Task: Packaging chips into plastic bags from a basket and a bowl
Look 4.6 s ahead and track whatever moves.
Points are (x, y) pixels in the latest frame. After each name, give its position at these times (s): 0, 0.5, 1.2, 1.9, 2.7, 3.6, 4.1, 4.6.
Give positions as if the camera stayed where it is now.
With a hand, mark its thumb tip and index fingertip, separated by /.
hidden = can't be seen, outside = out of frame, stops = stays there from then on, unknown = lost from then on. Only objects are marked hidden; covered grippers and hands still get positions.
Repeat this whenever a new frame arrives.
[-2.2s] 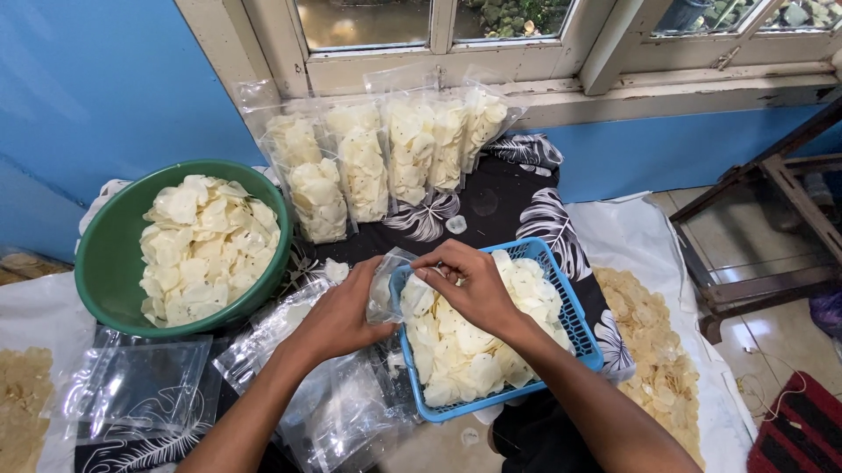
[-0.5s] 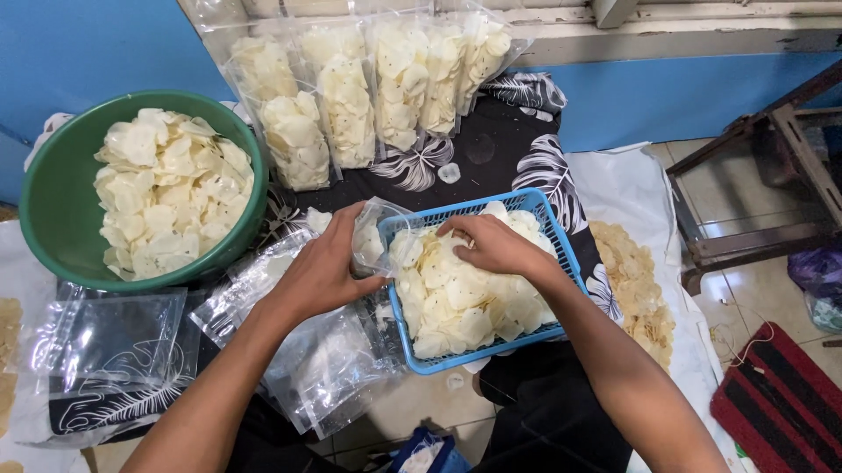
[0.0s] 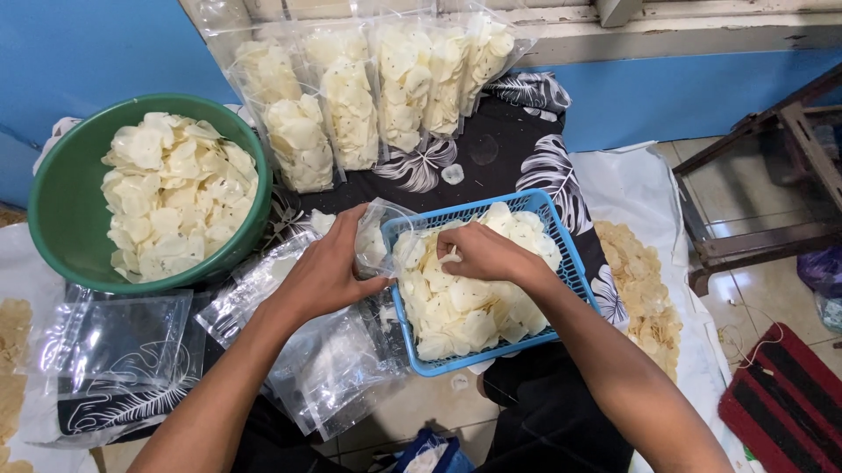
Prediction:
right hand: (449, 270)/(449, 261) (443, 276)/(441, 257) (454, 241)/(449, 237) (412, 233)/(403, 222) (407, 240)/(410, 213) (446, 272)/(441, 259) (452, 269)/(441, 256) (451, 246)/(440, 235)

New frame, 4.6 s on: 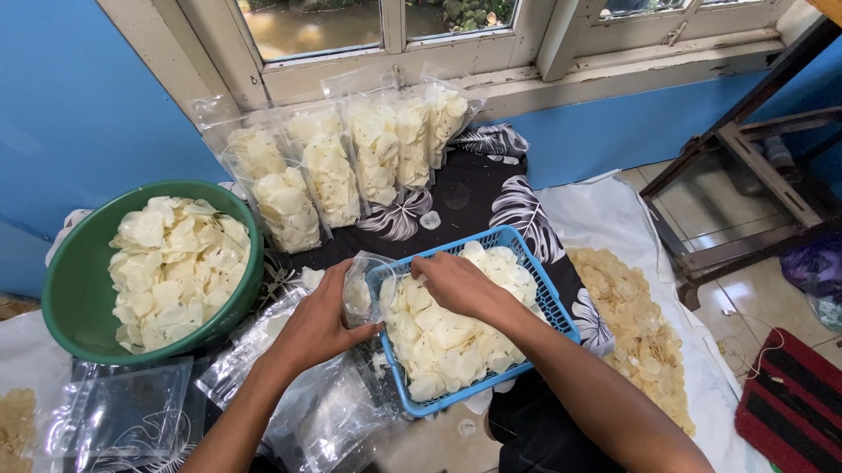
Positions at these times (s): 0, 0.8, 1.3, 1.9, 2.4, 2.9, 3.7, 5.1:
small pinch of pale chips: hidden (421, 268) (408, 245) hidden hidden hidden hidden hidden
right hand: (431, 285)/(419, 277) (426, 269)/(421, 263) (414, 244)/(402, 229) (388, 267)/(377, 261) (410, 251)/(390, 247) (416, 289)/(414, 279) (421, 291)/(416, 289) (406, 246)/(402, 243)

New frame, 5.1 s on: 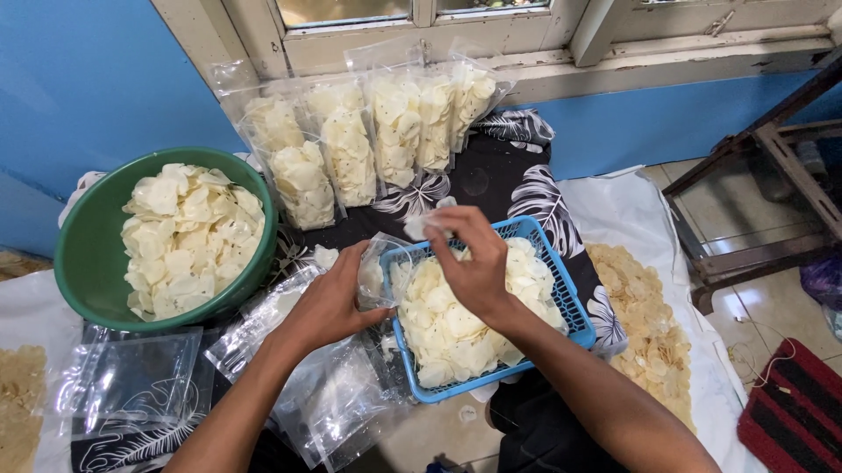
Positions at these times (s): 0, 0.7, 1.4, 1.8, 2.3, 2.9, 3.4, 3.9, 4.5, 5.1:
small pinch of pale chips: (425, 225) (407, 264) hidden hidden hidden hidden hidden hidden hidden hidden
round pale chips: hidden hidden hidden hidden hidden hidden hidden (430, 245) (437, 227) (408, 258)
right hand: (427, 228)/(424, 224) (403, 259)/(391, 252) (442, 273)/(438, 262) (444, 291)/(442, 291) (438, 270)/(430, 271) (434, 281)/(427, 285) (441, 267)/(438, 273) (443, 243)/(438, 219) (451, 228)/(451, 222) (417, 253)/(414, 246)

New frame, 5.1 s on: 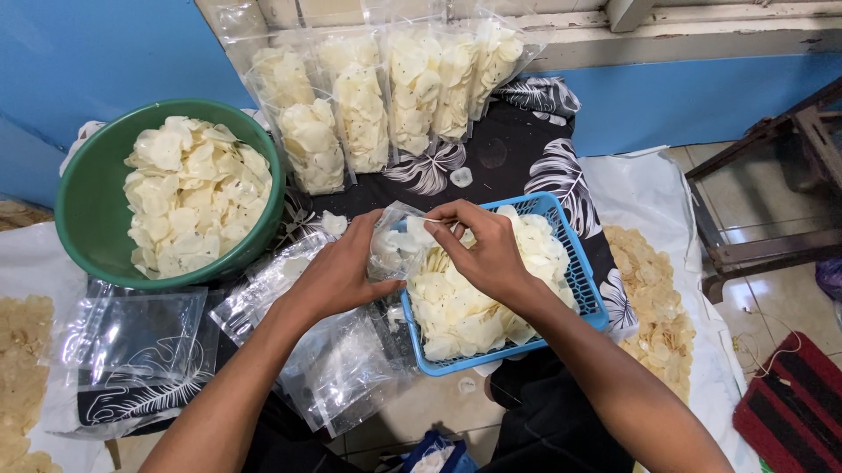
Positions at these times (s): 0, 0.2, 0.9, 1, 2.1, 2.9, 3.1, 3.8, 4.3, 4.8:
clear plastic bag partly filled with chips: (393, 243) (393, 243) (387, 228) (380, 224) (386, 212) (353, 210) (382, 222) (368, 227) (399, 246) (413, 245)
left hand: (395, 282)/(382, 215) (395, 283)/(382, 217) (392, 265)/(368, 195) (386, 262)/(359, 193) (335, 184)/(324, 201) (318, 184)/(349, 199) (342, 191)/(369, 214) (358, 246)/(356, 198) (433, 296)/(342, 168) (437, 295)/(370, 182)
right hand: (430, 225)/(428, 218) (431, 223)/(422, 217) (481, 183)/(461, 186) (487, 175)/(467, 182) (462, 197)/(491, 188) (427, 201)/(432, 179) (385, 275)/(447, 152) (395, 223)/(379, 206) (414, 217)/(397, 202) (414, 213)/(399, 207)

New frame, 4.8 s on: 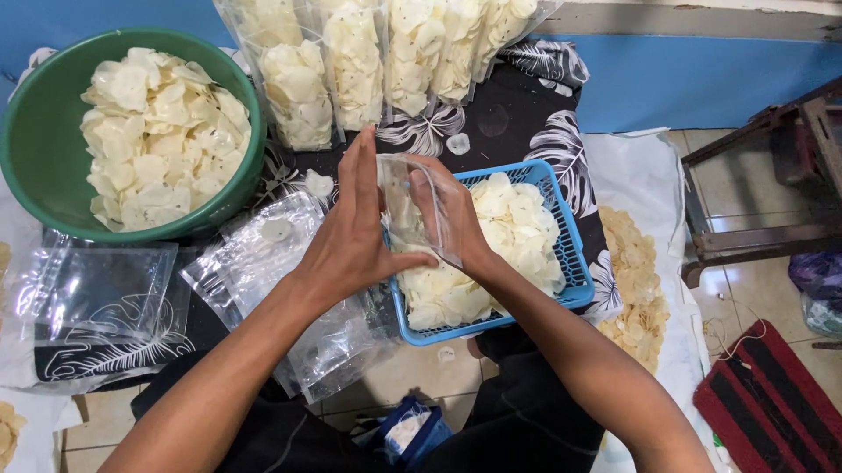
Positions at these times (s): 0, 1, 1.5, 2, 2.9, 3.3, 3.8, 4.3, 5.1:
clear plastic bag partly filled with chips: (409, 210) (359, 194) (351, 186) (371, 191) (385, 206) (386, 199) stops
small pinch of pale chips: hidden hidden hidden (449, 214) (418, 189) hidden hidden hidden hidden
left hand: (429, 265)/(369, 136) (386, 237)/(326, 142) (366, 239)/(332, 144) (372, 245)/(350, 155) (380, 251)/(363, 169) (384, 250)/(366, 168) (380, 244)/(358, 159) stops
right hand: (413, 176)/(395, 168) (447, 240)/(440, 210) (470, 203)/(456, 186) (449, 225)/(449, 214) (425, 188)/(429, 181) (414, 183)/(411, 159) (452, 230)/(449, 200) (443, 226)/(440, 210) (431, 237)/(418, 217)

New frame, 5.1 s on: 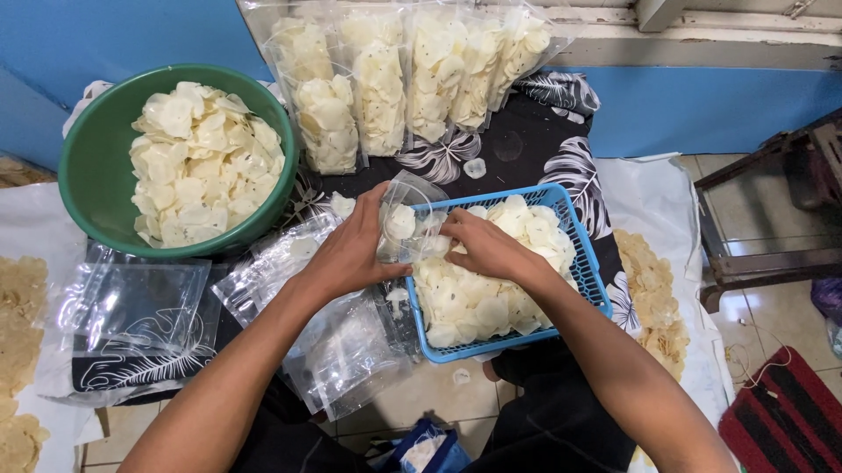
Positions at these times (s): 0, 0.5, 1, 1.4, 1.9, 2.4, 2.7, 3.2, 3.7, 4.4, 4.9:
small pinch of pale chips: hidden hidden hidden hidden (480, 198) (444, 219) hidden hidden hidden hidden hidden
small pinch of pale chips: hidden hidden hidden hidden hidden hidden hidden hidden (467, 219) (469, 179) hidden
right hand: (452, 258)/(439, 239) (439, 237)/(445, 239) (467, 263)/(455, 245) (455, 261)/(446, 239) (487, 186)/(490, 177) (446, 208)/(440, 198) (449, 181)/(440, 171) (480, 227)/(475, 214) (475, 224)/(480, 221) (469, 189)/(476, 186) (439, 202)/(429, 199)

